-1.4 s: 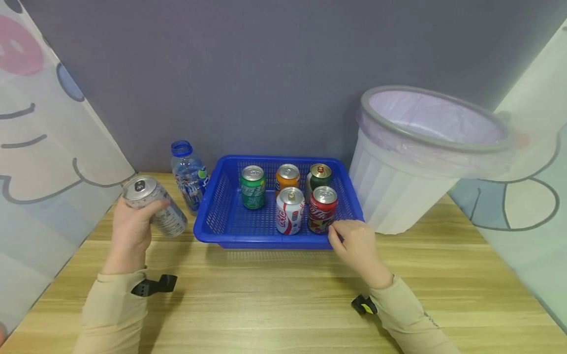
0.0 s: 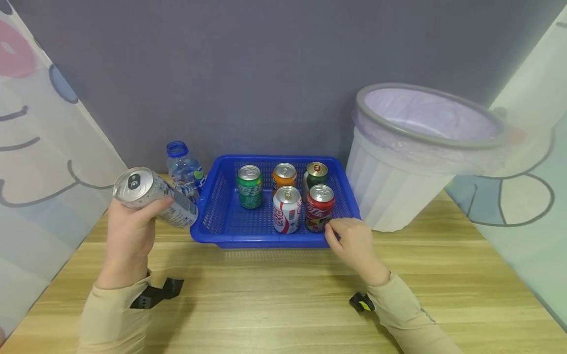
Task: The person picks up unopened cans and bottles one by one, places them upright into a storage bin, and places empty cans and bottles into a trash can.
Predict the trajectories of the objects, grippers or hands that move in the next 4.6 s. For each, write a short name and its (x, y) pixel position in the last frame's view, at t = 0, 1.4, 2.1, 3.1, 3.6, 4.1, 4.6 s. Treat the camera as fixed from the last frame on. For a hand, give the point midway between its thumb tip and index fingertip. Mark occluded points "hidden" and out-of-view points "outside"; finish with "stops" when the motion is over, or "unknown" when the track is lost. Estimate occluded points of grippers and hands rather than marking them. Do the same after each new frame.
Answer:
tall silver can: (157, 199) (221, 202) (235, 206) (244, 210) (246, 208) stops
left hand: (155, 189) (219, 189) (238, 194) (246, 203) (248, 201) stops

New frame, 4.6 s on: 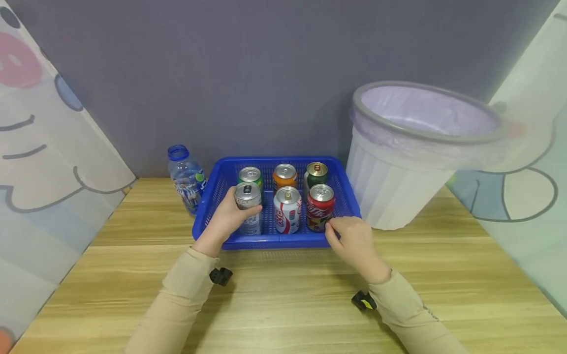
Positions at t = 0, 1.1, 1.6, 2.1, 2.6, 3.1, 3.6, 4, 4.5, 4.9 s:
left hand: (248, 199) (230, 206) (230, 221) (230, 227) (230, 228) (230, 229) (230, 228) (225, 221) (196, 204) (184, 195)
right hand: (335, 235) (335, 235) (335, 235) (334, 235) (339, 221) (402, 151) (432, 135) (425, 135) stops

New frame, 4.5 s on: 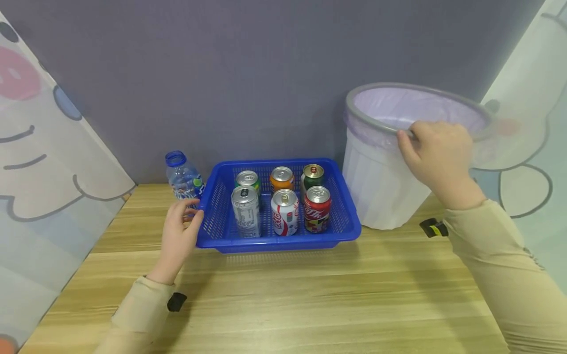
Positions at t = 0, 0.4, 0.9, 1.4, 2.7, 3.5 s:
left hand: (194, 208) (182, 199) (174, 183) (175, 175) (171, 165) unknown

